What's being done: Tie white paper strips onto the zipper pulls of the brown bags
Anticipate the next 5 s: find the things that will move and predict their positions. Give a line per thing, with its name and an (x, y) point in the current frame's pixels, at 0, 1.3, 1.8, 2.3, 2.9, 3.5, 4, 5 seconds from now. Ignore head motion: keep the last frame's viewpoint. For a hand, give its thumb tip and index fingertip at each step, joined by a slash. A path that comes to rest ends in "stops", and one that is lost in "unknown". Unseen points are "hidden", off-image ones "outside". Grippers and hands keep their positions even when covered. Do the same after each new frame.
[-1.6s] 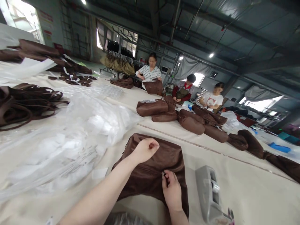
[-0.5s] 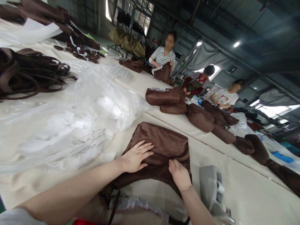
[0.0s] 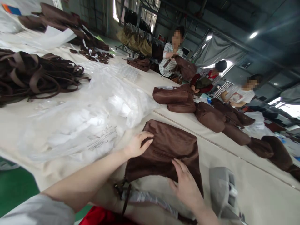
brown shoulder bag: (166, 152) hidden hidden (182, 151) (182, 151) (185, 153) stops
long white paper strip: hidden hidden hidden (170, 170) (107, 205) (92, 220) outside (105, 219)
left hand: (151, 142)/(154, 139) (133, 132)/(136, 131) (121, 117)/(124, 118) (169, 195)/(167, 181) (128, 175)/(119, 179) (125, 185)/(112, 191) (127, 195)/(117, 197) (132, 183)/(117, 198)

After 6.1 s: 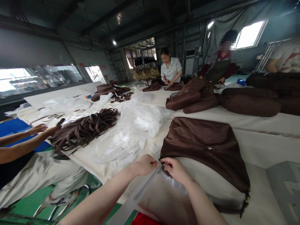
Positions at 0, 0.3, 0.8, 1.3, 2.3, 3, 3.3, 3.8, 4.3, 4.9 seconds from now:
long white paper strip: (138, 194) (140, 189) (147, 182) (151, 185) (145, 188) (146, 187) (151, 184) (150, 178) (162, 162) (145, 183)
left hand: (159, 163)/(152, 172) (162, 160)/(157, 168) (164, 160)/(161, 164) (166, 160)/(163, 165) (159, 161)/(156, 170) (162, 168)/(153, 169) (161, 160)/(155, 166) (160, 158)/(159, 163) (161, 169)/(163, 168) (166, 157)/(160, 164)
right hand: (165, 167)/(161, 161) (170, 162)/(167, 160) (170, 163)/(167, 161) (169, 162)/(167, 161) (163, 155)/(166, 165) (165, 157)/(163, 163) (165, 158)/(166, 166) (163, 160)/(163, 166) (164, 157)/(164, 166) (164, 157)/(167, 165)

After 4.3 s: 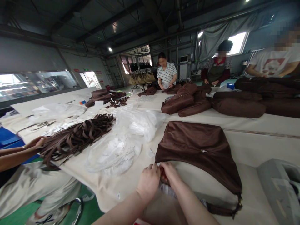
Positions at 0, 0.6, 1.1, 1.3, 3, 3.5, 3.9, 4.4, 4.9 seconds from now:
brown shoulder bag: (197, 149) (197, 150) (197, 150) (197, 149) (187, 146) (190, 147) (189, 146) (191, 148) (192, 149)
long white paper strip: (158, 167) (141, 190) (141, 188) (140, 191) (155, 166) (140, 203) (137, 203) (136, 209) (140, 211)
left hand: (157, 174)/(159, 173) (161, 162)/(156, 169) (161, 166)/(161, 171) (158, 170)/(161, 173) (156, 167)/(155, 173) (156, 171)/(157, 177) (156, 172)/(156, 177) (156, 172)/(155, 177) (155, 171)/(157, 183)
right hand: (160, 162)/(160, 171) (160, 162)/(163, 170) (162, 160)/(165, 170) (161, 161)/(164, 171) outside (163, 163)/(163, 170) (155, 169)/(159, 176) (156, 175)/(156, 179) (156, 174)/(159, 181)

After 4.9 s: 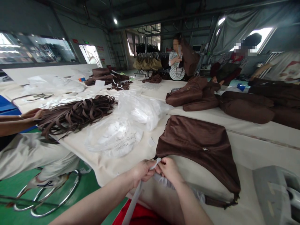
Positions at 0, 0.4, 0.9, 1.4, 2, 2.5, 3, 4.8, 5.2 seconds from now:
brown shoulder bag: (197, 145) (201, 148) (204, 148) (206, 148) (204, 148) (185, 147) (174, 146) (185, 149) (179, 154)
long white paper strip: (137, 193) (125, 178) (156, 164) (141, 200) (138, 199) (150, 192) (164, 188) hidden hidden
left hand: (156, 160)/(157, 171) (150, 171)/(155, 164) (155, 171)/(158, 169) (158, 160)/(155, 168) (156, 173)/(151, 174) (161, 175)/(158, 190) (138, 144)/(139, 152) (140, 144)/(138, 143) (143, 143)/(143, 140)
right hand: (155, 163)/(158, 169) (163, 154)/(161, 170) (160, 160)/(160, 168) (156, 164)/(157, 172) (156, 165)/(159, 174) (154, 164)/(154, 172) (183, 160)/(181, 151) (215, 178)/(208, 176) (197, 196)/(198, 196)

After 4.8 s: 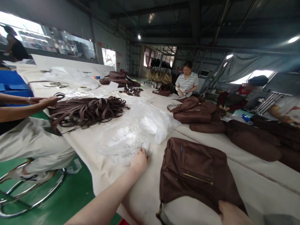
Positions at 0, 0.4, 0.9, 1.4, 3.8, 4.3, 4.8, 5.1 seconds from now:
brown shoulder bag: (197, 174) (198, 179) (218, 180) stops
small white paper piece: hidden hidden (186, 170) (206, 180) hidden hidden hidden hidden
long white paper strip: hidden hidden hidden hidden hidden (184, 169) (184, 209) (161, 205)
left hand: (148, 156)/(145, 154) (150, 155)/(150, 152) (186, 173)/(185, 166) (207, 181)/(202, 181) (147, 132)/(149, 133) (172, 192)/(177, 195) (188, 183)/(184, 186) (175, 175)/(171, 179)
right hand: (224, 215)/(215, 210) outside (197, 192)/(194, 186) (223, 195)/(220, 198) unknown

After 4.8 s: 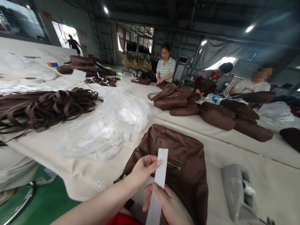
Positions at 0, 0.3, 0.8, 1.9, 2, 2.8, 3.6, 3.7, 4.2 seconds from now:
brown shoulder bag: (174, 161) (174, 161) (166, 158) (162, 157) (160, 157) (161, 154) (186, 164) (186, 163) (197, 169)
long white paper strip: (158, 184) (137, 189) (121, 201) (119, 203) (119, 206) (125, 203) (138, 199) (142, 200) (153, 193)
left hand: (161, 162)/(159, 165) (150, 158)/(147, 163) (144, 177)/(135, 184) (140, 191)/(137, 195) (142, 197)/(138, 200) (146, 192)/(140, 195) (168, 178)/(156, 185) (170, 178)/(157, 185) (181, 180)/(167, 182)
right hand: (155, 182)/(146, 192) (164, 179)/(161, 178) (169, 174)/(170, 179) (174, 179)/(176, 175) (173, 180)/(174, 176) (169, 182)/(170, 181) (182, 178)/(176, 168) (186, 177)/(181, 168) (186, 177)/(182, 169)

